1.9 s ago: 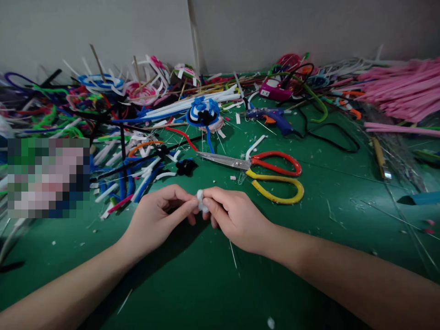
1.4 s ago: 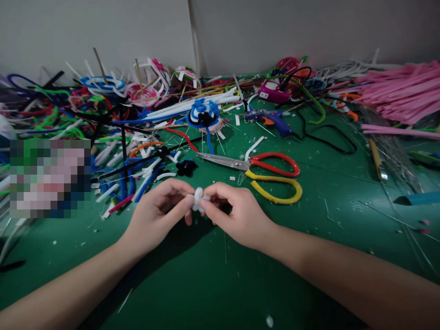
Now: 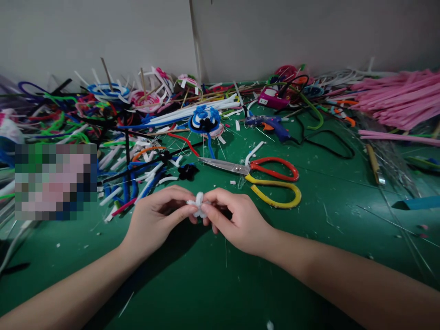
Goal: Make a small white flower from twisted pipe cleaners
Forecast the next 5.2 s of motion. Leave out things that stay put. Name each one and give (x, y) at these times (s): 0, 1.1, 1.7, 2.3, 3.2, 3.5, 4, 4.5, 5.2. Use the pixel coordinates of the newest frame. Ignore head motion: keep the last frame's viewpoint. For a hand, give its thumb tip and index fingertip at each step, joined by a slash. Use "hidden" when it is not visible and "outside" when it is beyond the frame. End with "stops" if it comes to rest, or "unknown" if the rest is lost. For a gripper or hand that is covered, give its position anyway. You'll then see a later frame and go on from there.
small white pipe cleaner flower: (199, 205) (199, 201) (202, 203) (198, 211) (205, 213) (200, 219) (202, 215) (204, 208) (199, 207)
left hand: (195, 205)/(196, 203) (189, 198)/(193, 203) (199, 209)/(199, 219) (196, 211)/(190, 225) (200, 218)/(192, 228) (201, 218)/(188, 224) (198, 219)/(189, 229) (201, 211)/(198, 206) (199, 210)/(180, 209)
right hand: (203, 209)/(196, 210) (202, 206)/(206, 209) (199, 212)/(200, 209) (199, 217)/(206, 223) (200, 214)/(209, 224) (200, 225)/(207, 225) (201, 217)/(203, 224) (201, 211)/(208, 220) (200, 207)/(208, 216)

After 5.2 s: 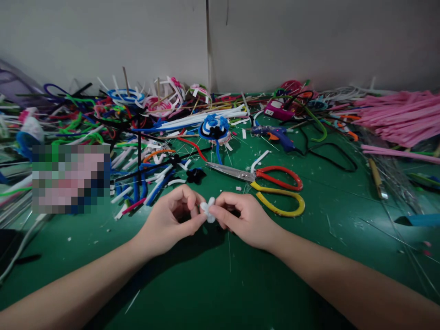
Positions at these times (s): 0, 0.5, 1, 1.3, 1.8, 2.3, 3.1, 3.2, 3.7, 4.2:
left hand: (208, 213)/(191, 211) (207, 218)/(209, 209) (207, 215)/(211, 211) (206, 216)/(209, 212) (205, 216)/(209, 211) (206, 217)/(209, 212) (206, 216)/(206, 210) (206, 216)/(207, 211) stops
right hand: (209, 209)/(215, 219) (208, 219)/(209, 219) stops

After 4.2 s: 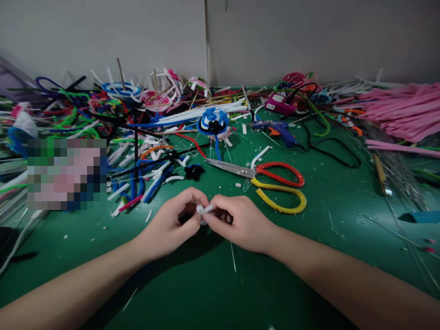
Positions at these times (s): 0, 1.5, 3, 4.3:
right hand: (205, 219)/(207, 220) (207, 215)/(211, 222) (206, 213)/(211, 220) (206, 213)/(215, 224)

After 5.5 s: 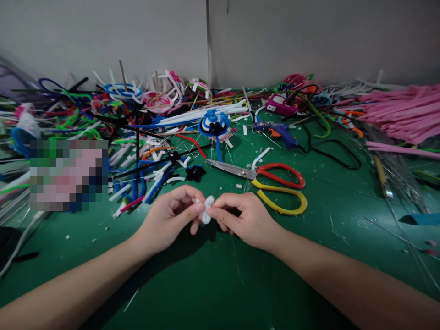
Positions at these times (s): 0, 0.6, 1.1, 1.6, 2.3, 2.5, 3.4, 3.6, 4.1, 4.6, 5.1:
small white pipe cleaner flower: (206, 210) (208, 203) (206, 207) (206, 207) (208, 217) (207, 220) (205, 219) (206, 214) (205, 214) (197, 215) (196, 212)
left hand: (205, 203)/(204, 206) (206, 205)/(207, 201) (207, 205)/(203, 208) (206, 206)/(201, 208) (208, 209)/(207, 210) (210, 213)/(205, 215) (205, 214)/(199, 219) (202, 207)/(202, 205) (201, 205)/(204, 207) (192, 200)/(198, 205) (193, 197)/(198, 203)
right hand: (207, 211)/(212, 224) (216, 199)/(215, 201) (209, 213)/(211, 217) (207, 215)/(211, 221) (210, 221)/(220, 230) (208, 226)/(217, 232) (205, 230)/(208, 229) (210, 221)/(214, 227) stops

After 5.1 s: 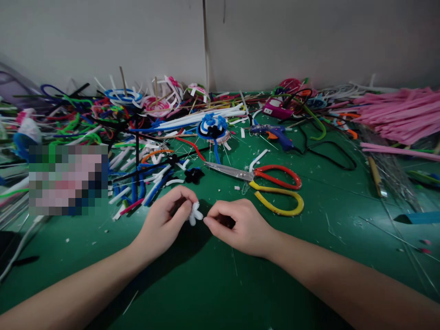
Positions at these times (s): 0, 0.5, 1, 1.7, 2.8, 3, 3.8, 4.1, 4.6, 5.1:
small white pipe cleaner flower: (195, 214) (195, 221) (195, 221) (197, 224) (181, 237) stops
left hand: (191, 199)/(196, 204) (194, 202)/(199, 208) (195, 202)/(199, 208) (198, 203)/(202, 210) (192, 206)/(199, 212) (190, 207)/(198, 211) (181, 204)/(190, 215) (182, 205)/(192, 217) (192, 232)/(199, 245) (215, 261)/(202, 262)
right hand: (206, 222)/(209, 227) (206, 223)/(209, 229) (206, 222)/(209, 228) (206, 224)/(209, 229) (205, 228)/(209, 231) (205, 226)/(211, 231) (214, 214)/(221, 224) (213, 211)/(220, 219) (207, 222)/(220, 230) (246, 194)/(249, 201)

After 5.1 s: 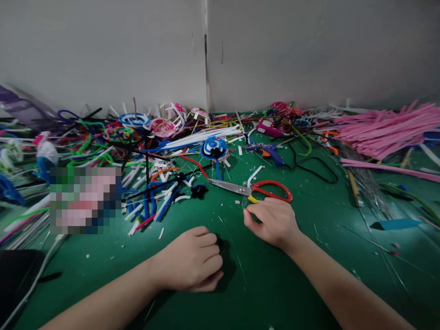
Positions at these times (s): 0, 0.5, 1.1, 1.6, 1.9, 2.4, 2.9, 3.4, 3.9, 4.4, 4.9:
long white pipe cleaner: hidden hidden hidden hidden hidden hidden (203, 118) (270, 219) (271, 217) (265, 206) (266, 207)
left hand: (222, 269)/(211, 270) (225, 253)/(219, 259) (181, 144)/(180, 141) (169, 136)/(166, 135) (164, 139)/(164, 135) (180, 146)/(182, 144) (178, 133)/(179, 128) (227, 214)/(231, 221) (223, 209)/(229, 209) (223, 194)/(231, 201) (223, 198)/(224, 207)
right hand: (246, 209)/(249, 215) (247, 209)/(252, 221) (248, 210)/(250, 218) (247, 210)/(251, 217) (247, 209)/(251, 217) (247, 208)/(250, 217) (251, 209)/(251, 216) (241, 224)/(235, 215) (233, 220)/(230, 217) (225, 201)/(224, 195) (232, 201)/(232, 197)

